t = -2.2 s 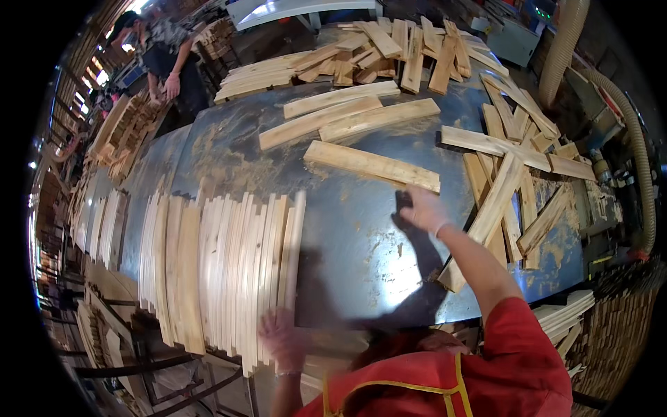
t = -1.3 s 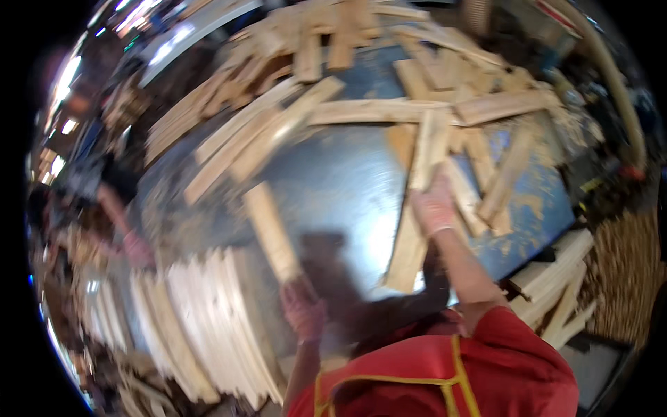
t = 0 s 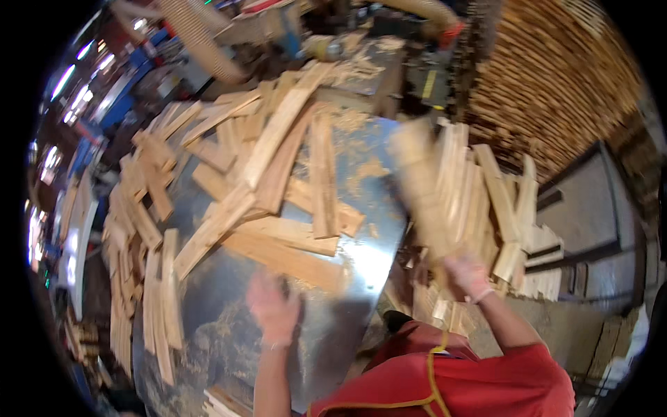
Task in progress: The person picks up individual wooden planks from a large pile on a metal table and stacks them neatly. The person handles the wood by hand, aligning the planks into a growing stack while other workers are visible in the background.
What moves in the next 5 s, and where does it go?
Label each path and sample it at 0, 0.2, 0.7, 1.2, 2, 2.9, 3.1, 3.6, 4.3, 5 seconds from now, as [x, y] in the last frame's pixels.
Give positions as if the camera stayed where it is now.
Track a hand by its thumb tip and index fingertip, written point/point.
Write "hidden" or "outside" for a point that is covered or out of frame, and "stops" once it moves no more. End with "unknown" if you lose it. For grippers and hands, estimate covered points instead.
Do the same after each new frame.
long wooden plank: [425, 193] [503, 188] [489, 200] [489, 200] hidden hidden hidden hidden hidden hidden
tan wooden plank: [324, 175] [324, 175] [332, 199] [274, 299] [220, 294] [266, 321] [280, 385] [280, 401] hidden hidden
knotty wooden plank: [214, 231] [214, 231] [214, 231] [214, 231] [213, 336] [270, 414] [280, 415] hidden hidden hidden
light wooden plank: [279, 130] [279, 130] [279, 130] [279, 130] [221, 216] [211, 320] stops
left hand: [296, 295]/[271, 270] [334, 237]/[307, 215] [351, 274]/[343, 255] [325, 386]/[297, 380] [247, 368]/[220, 369] outside outside outside outside outside
right hand: [448, 271]/[446, 262] [486, 230]/[490, 226] [420, 230]/[409, 229] [319, 357]/[319, 351] [202, 255]/[194, 232] [248, 330]/[256, 331] [266, 403]/[273, 389] [238, 399]/[226, 385] [236, 385]/[233, 374] [278, 416]/[279, 408]

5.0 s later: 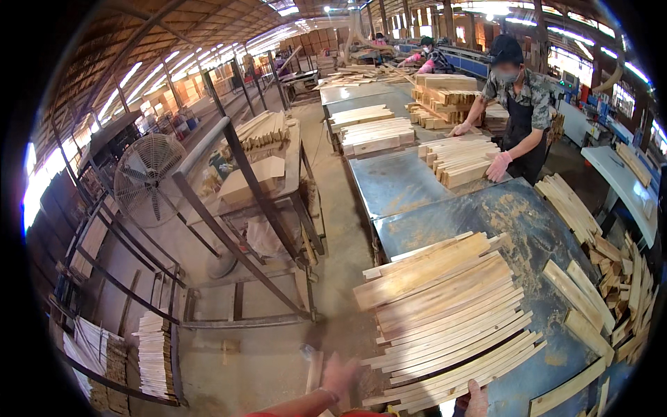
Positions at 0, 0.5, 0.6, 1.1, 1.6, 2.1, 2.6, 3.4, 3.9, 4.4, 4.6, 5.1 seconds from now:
bundle of wooden planks: [453, 370] [475, 367] [481, 375] [495, 367] [602, 312] [468, 366] [468, 361] [478, 364] [478, 354] [470, 355] [466, 355] [480, 347]
left hand: [361, 363]/[356, 353] [391, 401]/[386, 398] [421, 380]/[421, 371] [488, 359]/[478, 336] [549, 326]/[560, 296] [425, 348]/[437, 342] [373, 405]/[376, 398] [441, 374]/[451, 361] [448, 376]/[454, 359] [460, 308]/[455, 308] [417, 270]/[409, 260] [464, 411]/[482, 396]
right hand: [475, 382]/[471, 378] [496, 382]/[506, 379] [498, 385]/[510, 379] [505, 372]/[509, 370] [579, 360]/[600, 337] [454, 406]/[477, 391] [469, 389]/[479, 374] [469, 390]/[481, 376] [531, 319]/[536, 311] [484, 386]/[494, 378] [449, 391]/[475, 384] [515, 383]/[515, 383]

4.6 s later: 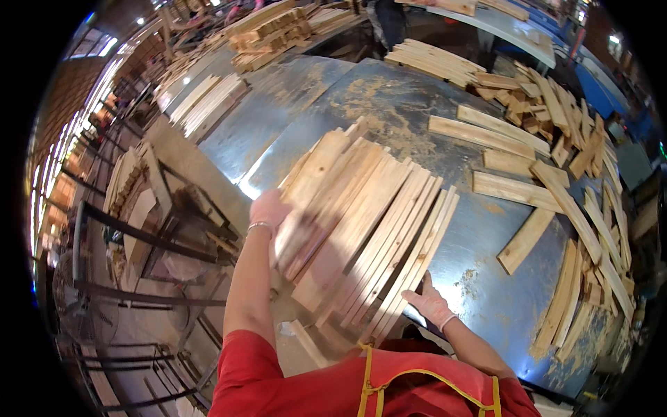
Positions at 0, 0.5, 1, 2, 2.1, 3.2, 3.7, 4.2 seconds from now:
light wooden plank: [526, 239] [526, 239] [526, 239] [526, 239] [526, 239] [526, 239] [527, 240] [484, 280]
bundle of wooden planks: [396, 250] [397, 238] [366, 239] hidden hidden [385, 246] [385, 246] hidden
smooth wooden plank: hidden [555, 184] [555, 191] [444, 182] [440, 182] hidden hidden hidden
pale wooden plank: [516, 191] [516, 191] [516, 191] [516, 191] [516, 191] [516, 191] [516, 191] [499, 260]
left hand: [290, 205]/[279, 201] [432, 305]/[439, 282] [402, 295]/[408, 279] [417, 256]/[410, 254] [419, 256]/[413, 254] [456, 312]/[457, 285] [441, 324]/[441, 302] [455, 316]/[456, 316]
right hand: [402, 294]/[428, 271] [466, 252]/[469, 250] [571, 228]/[585, 212] [411, 297]/[411, 293] [410, 292]/[407, 289] [591, 260]/[603, 245] [520, 233]/[540, 226] [507, 287]/[499, 281]

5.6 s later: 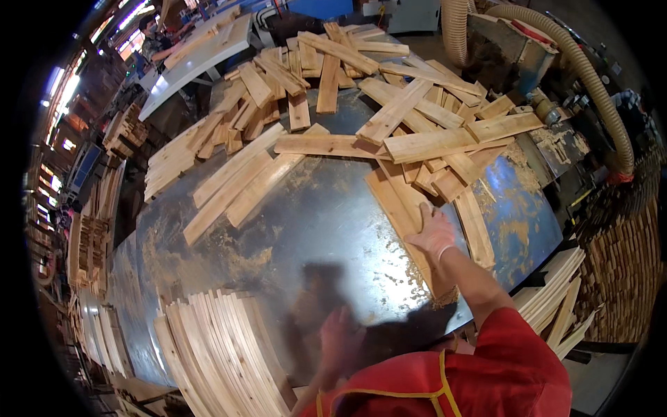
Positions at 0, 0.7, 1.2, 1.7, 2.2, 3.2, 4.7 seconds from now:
orange-brown wooden plank: [406, 235] [299, 334] [263, 358] hidden hidden hidden hidden
knotty wooden plank: [420, 214] [321, 299] [275, 333] [274, 346] [274, 346] hidden hidden
tan wooden plank: hidden hidden [352, 159] [329, 140] [298, 197] [282, 320] [286, 347]
yellowish wooden plank: hidden hidden hidden [457, 137] [430, 198] [394, 273] [312, 326]
left hand: [363, 334]/[345, 310] [307, 332]/[317, 328] [313, 366]/[291, 354] [335, 342]/[312, 328] [335, 342]/[312, 329] [315, 377]/[310, 368] [338, 377]/[318, 358]
right hand: [410, 239]/[426, 205] [336, 323]/[321, 317] [303, 360]/[298, 352] [384, 124]/[398, 104] [366, 236]/[369, 222] [400, 259]/[410, 241] [315, 328]/[310, 326]

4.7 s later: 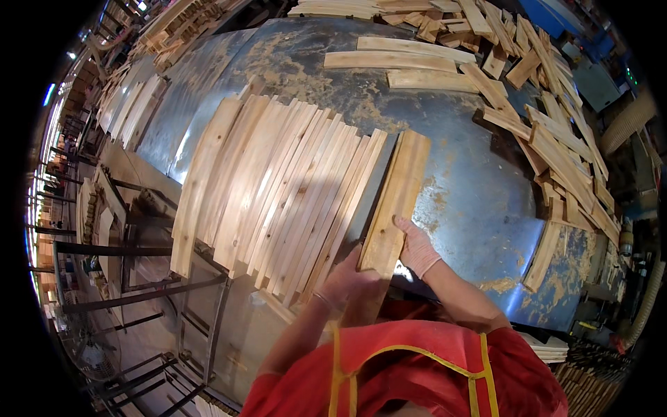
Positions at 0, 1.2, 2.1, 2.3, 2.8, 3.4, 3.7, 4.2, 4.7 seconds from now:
long wooden plank: hidden [474, 126] [425, 138] [410, 202] [364, 221] [369, 210] hidden hidden hidden
wide pale wooden plank: hidden hidden hidden hidden [352, 223] [360, 188] [373, 138] [381, 165] [345, 202]
left hand: [382, 276]/[368, 247] [291, 234]/[274, 208] [354, 235]/[356, 211] [321, 249]/[304, 232] [311, 297]/[321, 293] [329, 275]/[313, 237] [353, 252]/[326, 212] [359, 262]/[360, 238] [330, 274]/[346, 258]
right hand: [397, 218]/[387, 213] [477, 156]/[482, 139] [470, 180]/[469, 150] [408, 243]/[422, 241] [372, 248]/[379, 232] [360, 238]/[365, 217] [369, 238]/[360, 219] [359, 254]/[353, 224] [350, 246]/[348, 234]

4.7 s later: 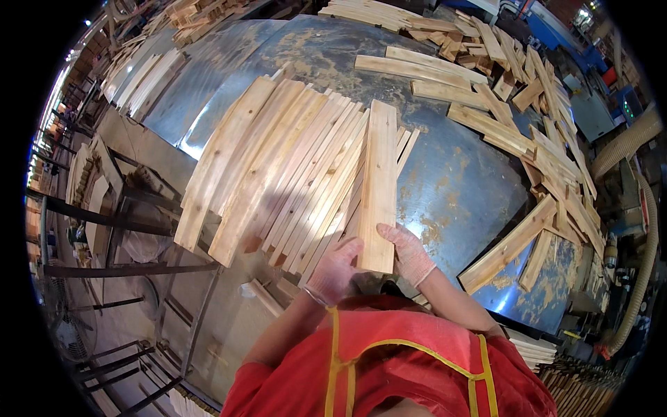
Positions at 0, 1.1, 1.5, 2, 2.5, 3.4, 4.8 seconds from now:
wide pale wooden plank: [379, 186] [543, 65] [548, 72] hidden hidden hidden hidden
light wooden plank: hidden [516, 150] [480, 152] [433, 190] [409, 192] hidden hidden
yellowish wooden plank: hidden hidden [486, 186] [486, 186] [486, 186] [412, 206] [383, 186]
left hand: [364, 249]/[375, 238] [413, 265]/[410, 256] [417, 262]/[411, 243] [417, 261]/[414, 239] [367, 279]/[372, 267] [360, 269]/[347, 238] [367, 244]/[364, 229]
right hand: [383, 226]/[374, 218] [523, 140]/[535, 124] [500, 186]/[501, 165] [449, 194]/[437, 196] [404, 221]/[394, 203] [402, 208]/[408, 215] [540, 175]/[553, 158]

